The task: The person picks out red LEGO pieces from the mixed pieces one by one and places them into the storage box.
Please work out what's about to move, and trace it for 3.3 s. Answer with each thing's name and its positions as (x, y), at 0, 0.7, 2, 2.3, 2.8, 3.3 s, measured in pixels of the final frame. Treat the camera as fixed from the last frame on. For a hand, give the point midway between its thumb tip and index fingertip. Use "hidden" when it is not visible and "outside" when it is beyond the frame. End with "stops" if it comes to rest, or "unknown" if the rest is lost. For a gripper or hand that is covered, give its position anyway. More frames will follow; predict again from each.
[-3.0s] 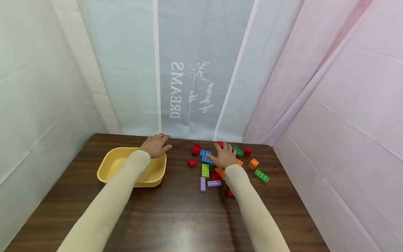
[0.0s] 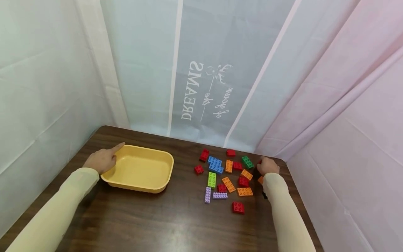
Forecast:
small red LEGO brick: hidden (258, 156) (234, 146) (226, 145) (213, 142) (203, 140)
right hand: (263, 166) (261, 159) (236, 147) (228, 145) (215, 141) (205, 139)

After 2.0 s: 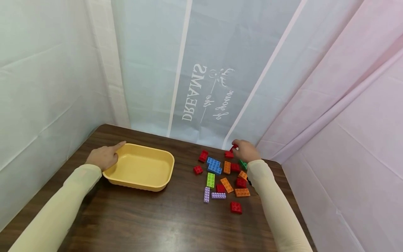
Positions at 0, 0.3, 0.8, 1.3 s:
small red LEGO brick: (234, 147) (226, 145) (214, 142) (204, 140)
right hand: (235, 148) (228, 146) (215, 142) (206, 140)

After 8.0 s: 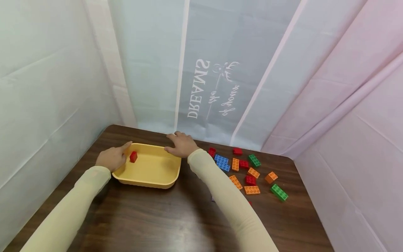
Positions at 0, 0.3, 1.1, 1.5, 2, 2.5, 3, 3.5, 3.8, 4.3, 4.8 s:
right hand: (167, 143) (177, 143) (198, 146) (205, 147) (214, 148) (224, 149) (238, 153) (239, 156) (239, 153) (240, 150) (233, 148)

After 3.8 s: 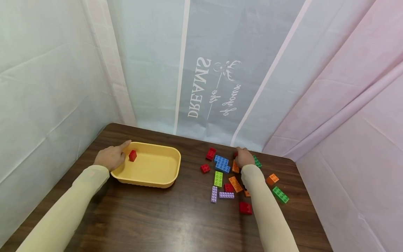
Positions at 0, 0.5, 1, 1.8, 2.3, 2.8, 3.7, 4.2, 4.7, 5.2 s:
small red LEGO brick: (236, 154) (238, 150) (232, 148) (221, 145) (213, 144) (204, 143) (182, 143) (171, 144) (159, 145) (147, 145)
right hand: (240, 154) (240, 151) (234, 149) (222, 146) (214, 144) (204, 144) (182, 144) (171, 146) (159, 146) (147, 146)

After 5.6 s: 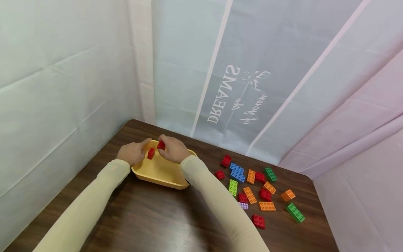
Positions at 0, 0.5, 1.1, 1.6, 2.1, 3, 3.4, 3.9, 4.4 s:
small red LEGO brick: (161, 146) (152, 151) (148, 161) (147, 162) (144, 164) stops
right hand: (160, 147) (151, 154) (148, 164) (147, 164) (147, 164) (155, 170) (153, 168) (157, 161) (164, 151)

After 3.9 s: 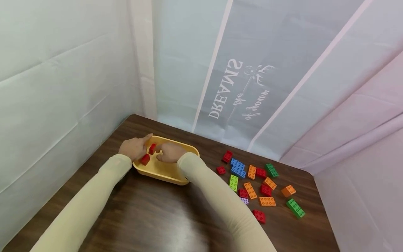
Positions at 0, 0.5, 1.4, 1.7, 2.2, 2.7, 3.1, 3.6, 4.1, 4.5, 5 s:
small red LEGO brick: (261, 173) (261, 173) (261, 173) (261, 173) (261, 173) (261, 173) (261, 173) (261, 173) (261, 173) (260, 170) (262, 164)
right hand: (157, 156) (164, 147) (194, 151) (204, 152) (216, 157) (228, 162) (238, 164) (251, 167) (263, 170) (264, 172) (266, 164)

